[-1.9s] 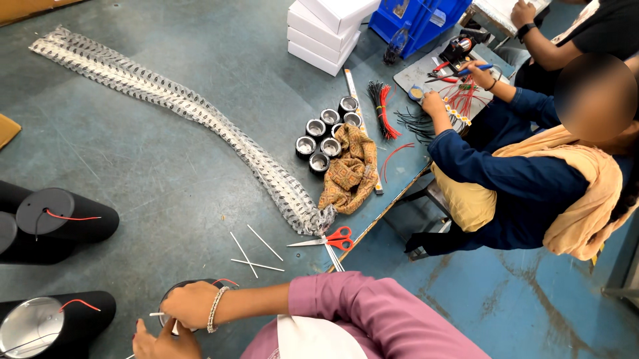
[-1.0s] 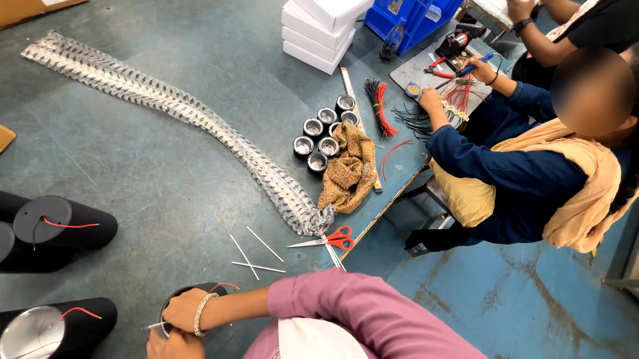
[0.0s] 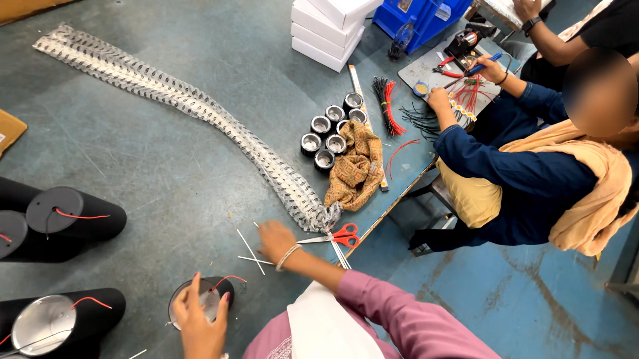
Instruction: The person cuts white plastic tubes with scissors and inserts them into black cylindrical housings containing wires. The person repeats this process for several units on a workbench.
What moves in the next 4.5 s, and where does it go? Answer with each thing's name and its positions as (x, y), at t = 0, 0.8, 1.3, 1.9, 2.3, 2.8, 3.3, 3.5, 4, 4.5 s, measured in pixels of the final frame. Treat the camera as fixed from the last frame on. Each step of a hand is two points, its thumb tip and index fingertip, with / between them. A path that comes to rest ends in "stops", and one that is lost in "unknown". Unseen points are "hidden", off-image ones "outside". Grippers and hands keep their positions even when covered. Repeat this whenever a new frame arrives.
black cylindrical housing with wires: (200, 302) (192, 315) (190, 315) stops
short white plastic tube: (260, 227) (245, 241) (175, 257) (209, 281) (207, 297) (202, 300) (204, 276) (200, 277) (213, 284) (218, 289)
left hand: (221, 299)/(198, 281) (192, 307)/(190, 300) (185, 307)/(180, 302) stops
right hand: (257, 254)/(258, 231) (248, 250)/(246, 243) (185, 291)/(179, 288) (195, 303)/(187, 300) (187, 313)/(191, 305) (182, 311)/(192, 299) (184, 304)/(194, 295) (184, 306)/(196, 296) (187, 308)/(185, 304) (190, 305)/(190, 299)

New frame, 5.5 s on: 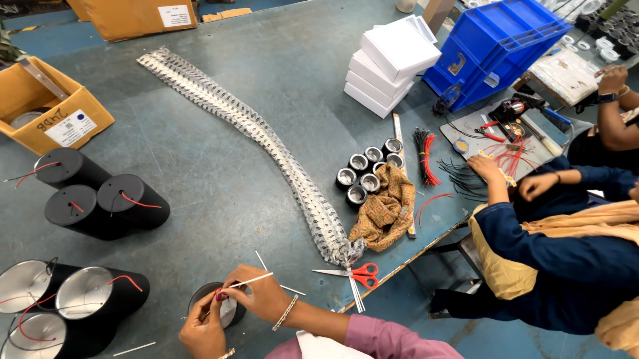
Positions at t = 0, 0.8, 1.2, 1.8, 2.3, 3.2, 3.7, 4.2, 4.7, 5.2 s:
black cylindrical housing with wires: (217, 305) (209, 304) (219, 299) (214, 301) (220, 303) (216, 312) outside outside stops
black cylindrical housing with wires: (100, 292) (100, 292) (100, 292) (100, 292) (100, 292) (100, 292) (100, 292) (100, 292) (113, 283) (141, 267)
short white plastic tube: (251, 280) (243, 272) (228, 271) (210, 270) (224, 287) (220, 304) outside hidden hidden hidden
short white plastic tube: (293, 290) (293, 290) (293, 290) (293, 290) (293, 290) (293, 290) (293, 290) (302, 281) (311, 272) (376, 274)
left hand: (219, 295)/(216, 291) (215, 298)/(213, 292) (227, 294)/(226, 295) (221, 294)/(221, 291) (224, 299)/(224, 299) (203, 331)/(191, 334) outside outside (136, 287)/(124, 290) (200, 271)/(184, 277)
right hand: (224, 293)/(227, 289) (212, 294)/(219, 292) (214, 292)/(215, 292) (207, 292)/(217, 283) (218, 300)/(217, 298) (215, 310)/(206, 301) (290, 280)/(294, 273) (276, 289)/(281, 286) (304, 265)/(306, 266) (367, 266)/(367, 270)

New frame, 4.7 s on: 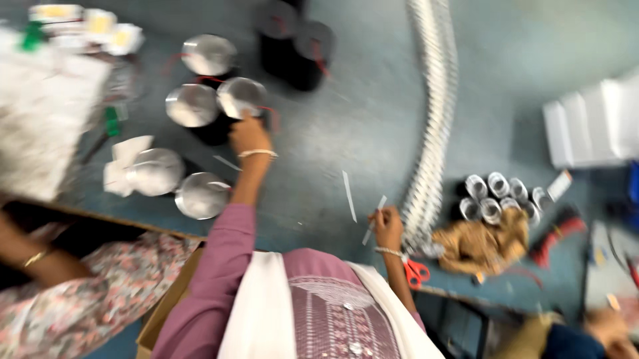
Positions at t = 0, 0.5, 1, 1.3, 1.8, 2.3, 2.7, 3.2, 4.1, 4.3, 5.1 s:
black cylindrical housing with wires: (245, 103) (276, 112) (281, 120) stops
red-handled scissors: (414, 271) (414, 271) (422, 247) (406, 246) (387, 143) (392, 153) stops
long bundle of white tubes in printed plastic wrap: (439, 90) (439, 90) (439, 90) (528, 95) (528, 71) (518, 68) (509, 75) (488, 118) (476, 124) (481, 123) (480, 117)
short white plastic tube: (374, 219) (429, 262) (427, 264) (426, 264) (423, 266) (395, 244) (388, 245) (383, 244) (367, 244) hidden hidden
left hand: (256, 119)/(246, 114) (314, 151)/(298, 144) (393, 240)/(400, 229) (376, 232)/(376, 229) (365, 151)/(364, 150) (380, 186)/(369, 185) (373, 223)/(373, 226) (364, 236)/(362, 239) stops
right hand: (378, 212)/(378, 213) (421, 255)/(417, 258) (389, 257)/(393, 271) (391, 257)/(393, 265) (383, 249)/(381, 257) (372, 223)/(365, 228) (365, 231)/(360, 232) (373, 249)/(368, 244) (371, 242)/(368, 241) (362, 250)/(372, 244) (350, 250)/(380, 237)

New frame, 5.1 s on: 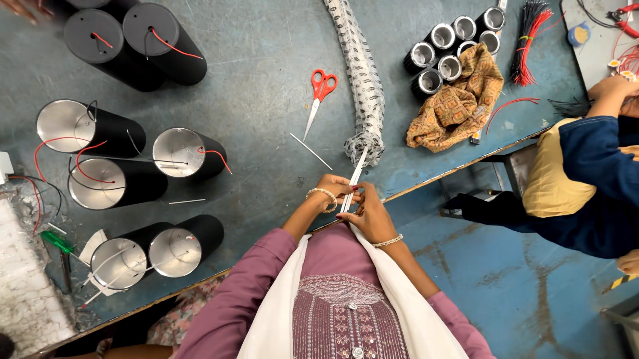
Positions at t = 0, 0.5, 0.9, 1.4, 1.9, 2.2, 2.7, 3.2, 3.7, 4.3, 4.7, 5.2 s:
red-handled scissors: (318, 99) (318, 99) (318, 99) (318, 99) (318, 99) (318, 99) (318, 99) (311, 107) (313, 117) (338, 188) (340, 238) (312, 251)
long bundle of white tubes in printed plastic wrap: (347, 30) (348, 34) (348, 34) (339, 34) (330, 34) (327, 31) (318, 16) (296, 9) (274, 11) (259, 24) (281, 36) (288, 41)
left hand: (353, 187)/(355, 188) (355, 189)/(355, 189) (352, 193)/(353, 192) (336, 209)/(335, 210) (312, 225)/(314, 225) (316, 202)/(320, 203) (309, 199)/(313, 199) (289, 211)/(294, 211) (286, 217)/(292, 216) (283, 226)/(289, 222) (304, 222)/(309, 220) (307, 222)/(314, 220)
right hand: (339, 217)/(359, 186) (341, 213)/(360, 185) (359, 193)/(357, 190) (349, 184)/(344, 186) (331, 186)/(325, 188) (327, 184)/(322, 186) (321, 106)/(320, 95) (333, 101)/(324, 81) (333, 95)/(326, 90) (362, 169)/(358, 185) (373, 225)/(370, 230) (353, 229)/(347, 235)

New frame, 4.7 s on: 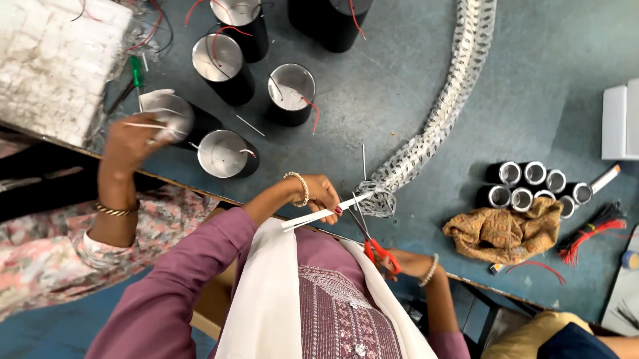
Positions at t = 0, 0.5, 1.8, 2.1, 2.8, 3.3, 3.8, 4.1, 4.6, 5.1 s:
red-handled scissors: (368, 240) (361, 226) (432, 213) (395, 286) (395, 286) (395, 286) (395, 286) hidden hidden hidden
long bundle of white tubes in printed plastic wrap: (464, 70) (464, 77) (458, 37) stops
bunch of cut white tubes: hidden hidden (325, 185) (326, 156) (274, 98) (279, 58) stops
short white plastic tube: hidden hidden hidden hidden (373, 101) (349, 34) (324, 2) (315, 1) (319, 6) (318, 0)
left hand: (334, 210)/(337, 212) (337, 211)/(342, 216) (337, 166)/(341, 166) (330, 133)/(335, 135) (307, 105)/(306, 98) (301, 66)/(298, 64) stops
right hand: (381, 258)/(368, 261) (371, 245)/(354, 248) (416, 218)/(438, 217) (326, 162)/(319, 167) (358, 106)/(351, 97) (327, 53)/(326, 42) (303, 29)/(308, 26) (298, 30)/(305, 25) (307, 33)/(305, 28) (306, 31)/(305, 27)

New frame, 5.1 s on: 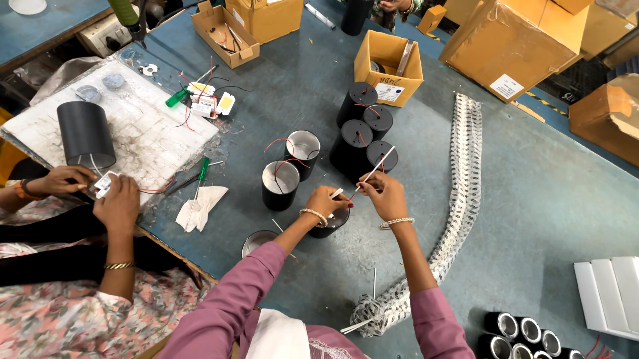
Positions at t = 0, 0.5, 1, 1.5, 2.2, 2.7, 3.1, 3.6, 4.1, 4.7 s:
bunch of cut white tubes: (333, 194) (335, 194) (317, 210) (319, 213) (320, 213) (318, 213) (317, 211) (315, 212) (317, 213) (308, 217)
short white plastic tube: (376, 168) (368, 181) (365, 186) (368, 185) (371, 188) (370, 193) (366, 193) (363, 190) (367, 199) (359, 208)
right hand: (364, 183)/(363, 180) (353, 194)/(354, 193) (354, 199)/(351, 196) (352, 199)/(352, 197) (350, 199)/(354, 201) (352, 203)/(350, 201) (347, 203)/(352, 206) (349, 204)/(351, 205) (351, 206)/(353, 205) (345, 207)/(352, 212)

